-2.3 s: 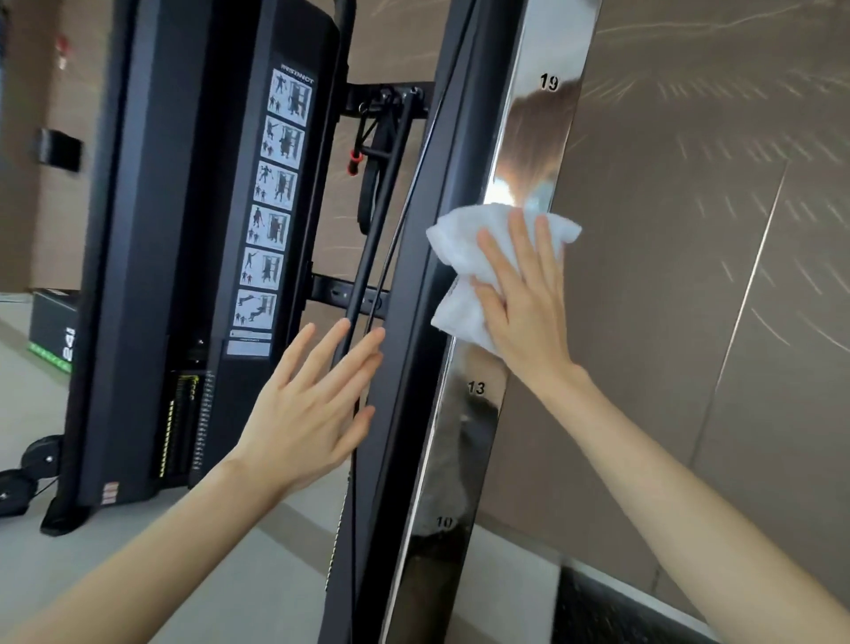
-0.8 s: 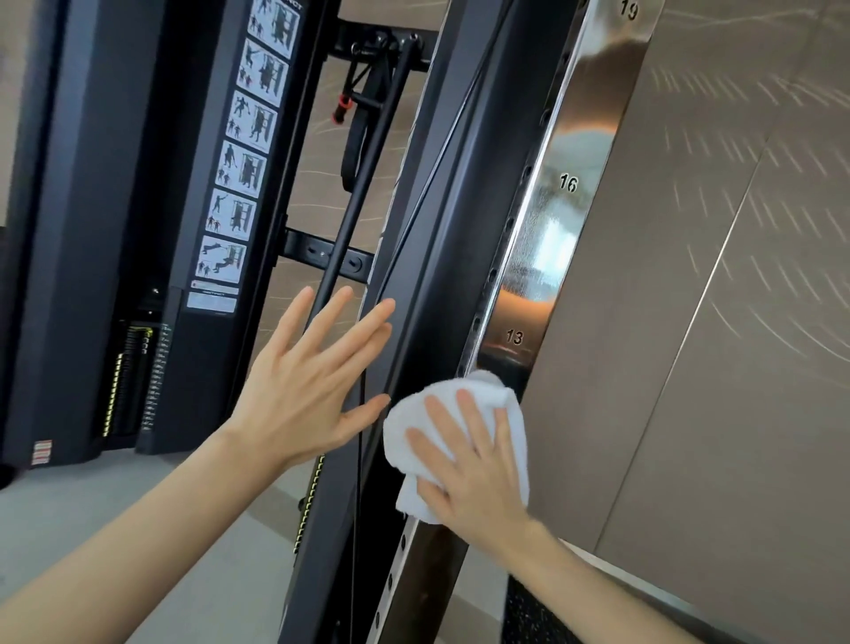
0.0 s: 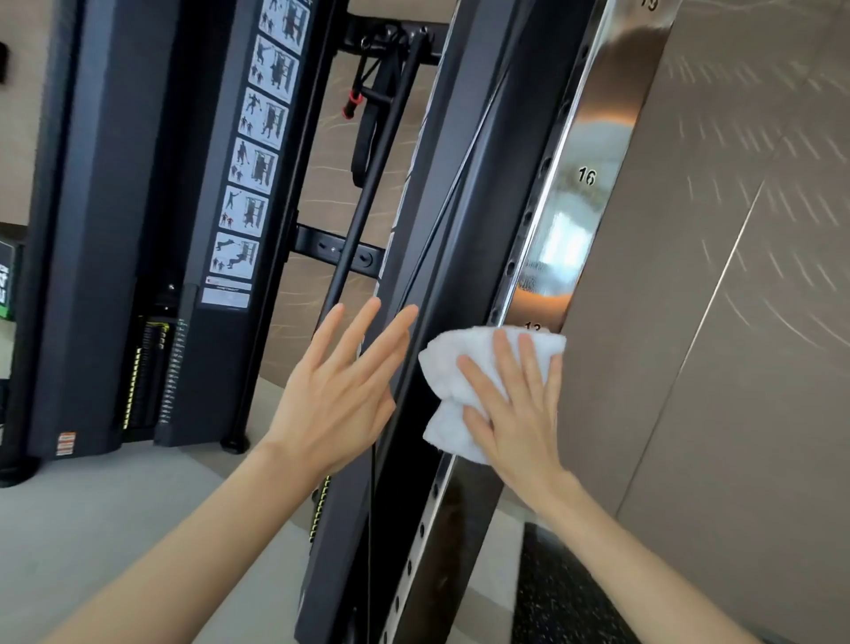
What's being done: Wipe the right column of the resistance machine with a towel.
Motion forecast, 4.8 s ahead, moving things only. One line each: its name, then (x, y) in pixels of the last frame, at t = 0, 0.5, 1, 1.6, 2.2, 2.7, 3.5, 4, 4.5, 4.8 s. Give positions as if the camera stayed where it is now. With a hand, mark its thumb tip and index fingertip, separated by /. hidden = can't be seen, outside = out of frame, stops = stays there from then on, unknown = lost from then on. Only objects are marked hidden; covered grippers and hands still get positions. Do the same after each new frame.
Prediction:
white towel: (486, 390) (467, 466) (461, 493) (462, 479) (450, 507) (496, 437) (481, 526) (461, 548) (450, 528) (436, 562)
left hand: (379, 371)/(393, 322) (391, 376)/(395, 333) (403, 433)/(401, 383) (373, 446)/(377, 390) (376, 444)/(380, 390) (401, 444)/(404, 395) (383, 459)/(376, 416) (378, 556)/(376, 502) (355, 550)/(351, 499) (339, 561)/(347, 508)
right hand: (470, 387)/(467, 347) (451, 469)/(451, 421) (438, 502)/(442, 454) (422, 492)/(430, 445) (433, 523)/(443, 471) (490, 445)/(511, 404) (463, 538)/(492, 496) (447, 569)/(459, 519) (419, 548)/(432, 499) (419, 576)/(417, 527)

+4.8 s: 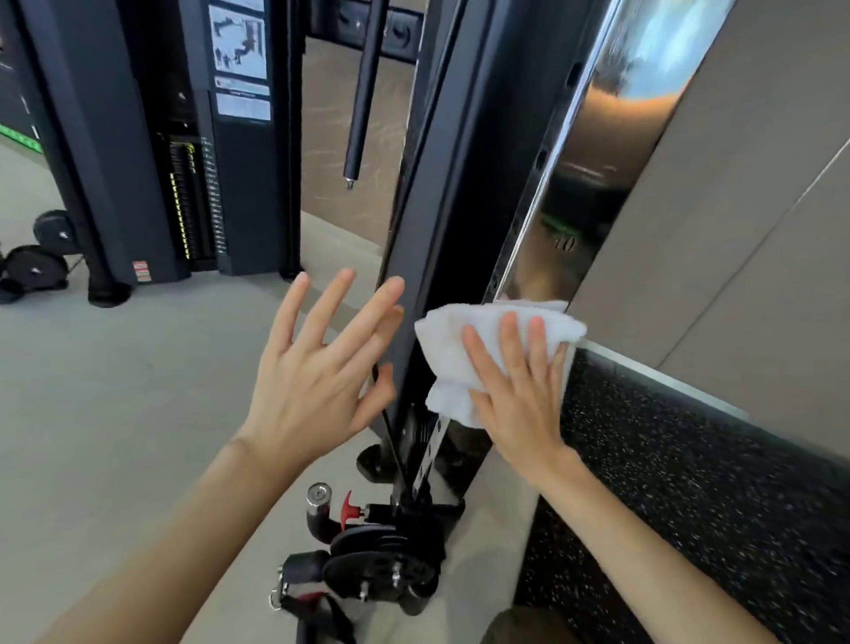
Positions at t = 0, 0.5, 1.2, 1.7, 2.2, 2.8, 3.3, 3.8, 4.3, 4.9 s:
white towel: (491, 359) (465, 419) (504, 301) (500, 355) (480, 383) (465, 428) (446, 455) (458, 429) (453, 453) (505, 408)
left hand: (381, 352)/(385, 299) (385, 336)/(391, 290) (395, 324)/(403, 286) (401, 383)/(396, 353) (400, 399)/(383, 355) (390, 406)/(384, 368) (385, 423)/(386, 390) (387, 430)/(382, 392) (384, 430)/(383, 395) (392, 435)/(384, 393)
right hand: (472, 372)/(470, 321) (433, 427)/(432, 388) (468, 314)/(475, 262) (471, 367)/(473, 313) (457, 390)/(454, 351) (442, 434)/(438, 399) (413, 463)/(419, 439) (435, 435)/(433, 398) (446, 453)/(439, 431) (486, 412)/(510, 371)

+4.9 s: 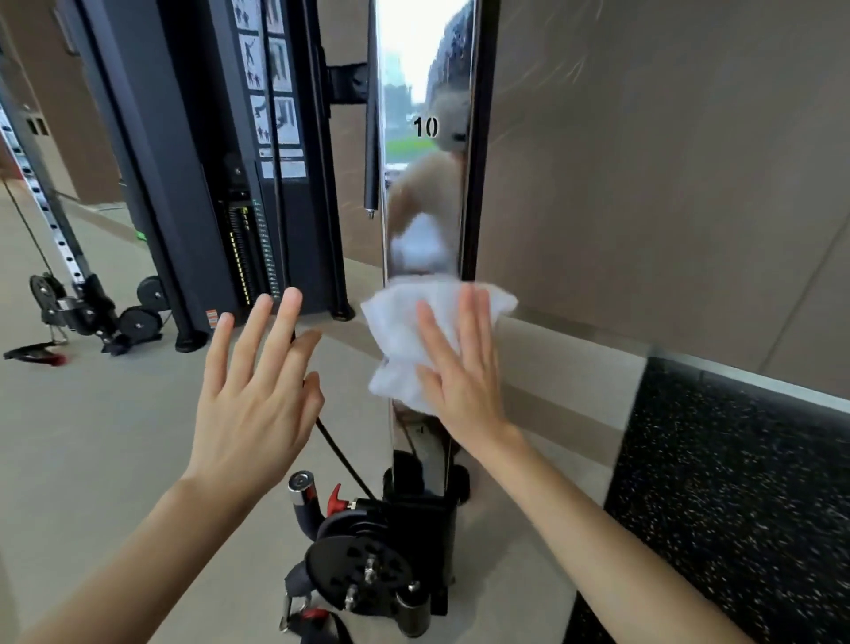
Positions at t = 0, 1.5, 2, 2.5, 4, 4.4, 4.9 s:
white towel: (429, 339) (420, 311) outside outside (416, 460) (403, 178) (407, 263)
left hand: (303, 368)/(296, 327) (320, 353)/(287, 303) (299, 234)/(270, 164) (324, 293)/(299, 218) (309, 382)/(298, 314) (314, 382)/(301, 323) (320, 376)/(304, 315)
right hand: (414, 348)/(423, 293) (418, 319)/(427, 261) outside outside (412, 459)/(380, 434) (394, 187)/(366, 126) (387, 278)/(379, 230)

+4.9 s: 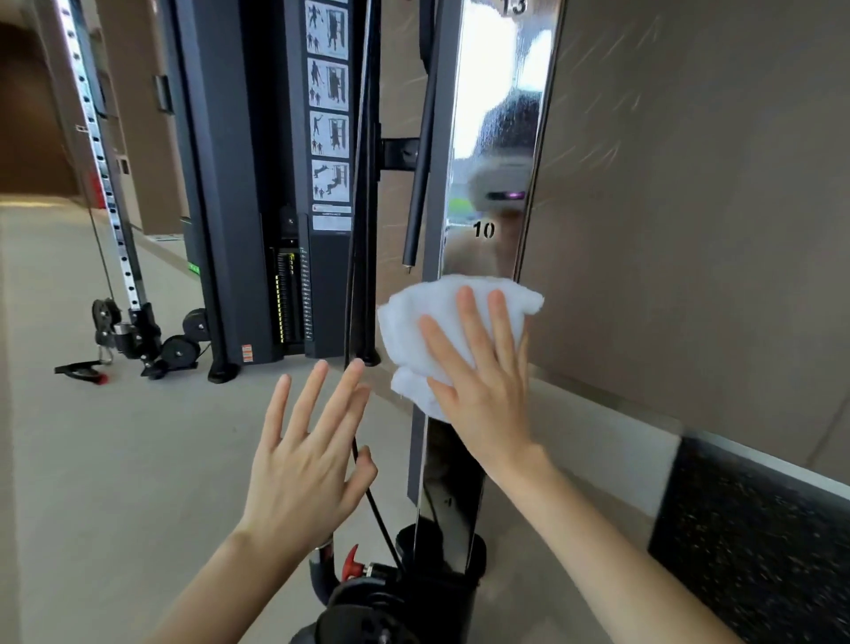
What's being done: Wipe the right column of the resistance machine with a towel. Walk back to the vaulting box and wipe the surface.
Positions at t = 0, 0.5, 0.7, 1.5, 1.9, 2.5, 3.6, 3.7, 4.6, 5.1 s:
white towel: (453, 343) (514, 513) (608, 466) hidden hidden hidden outside outside outside outside
left hand: (360, 441)/(352, 381) (412, 446)/(398, 383) (487, 447)/(473, 387) unknown
right hand: (432, 353)/(431, 311) (535, 519)/(505, 481) (635, 485)/(595, 438) unknown

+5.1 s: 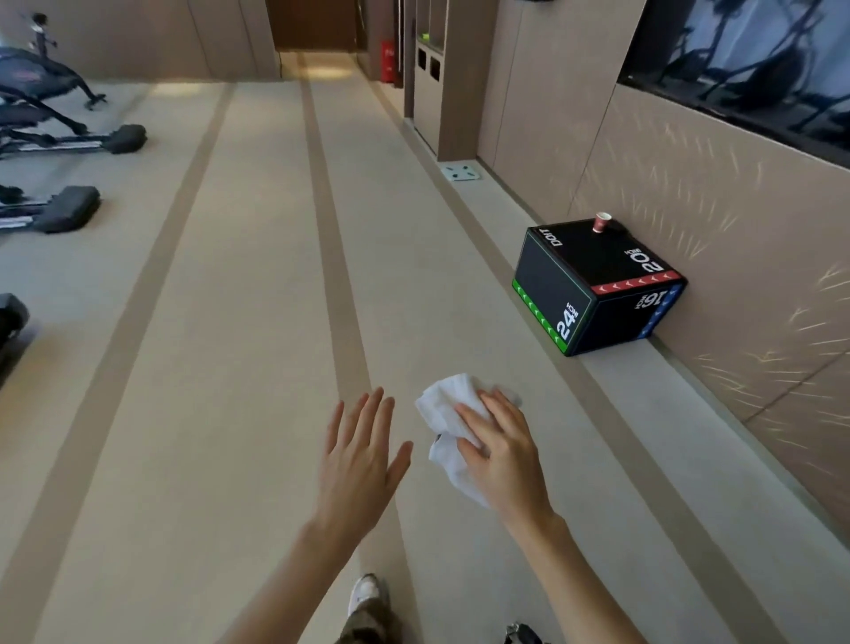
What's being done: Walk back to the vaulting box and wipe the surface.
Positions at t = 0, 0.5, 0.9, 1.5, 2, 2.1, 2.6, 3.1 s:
white towel: (458, 432) (452, 283) (486, 205) (505, 153) (525, 137) (531, 137) (560, 142) (561, 179)
left hand: (404, 435)/(380, 402) (420, 273)/(408, 260) (464, 200)/(455, 195) (490, 145)/(482, 151) (509, 131)/(507, 130) (515, 131)/(513, 131) (548, 132)/(545, 135) (556, 158)/(555, 163)
right hand: (464, 432)/(459, 407) (456, 288)/(456, 267) (489, 209)/(488, 195) (506, 151)/(506, 150) (527, 136)/(526, 137) (533, 136)/(532, 137) (562, 140)/(564, 144) (561, 179)/(565, 178)

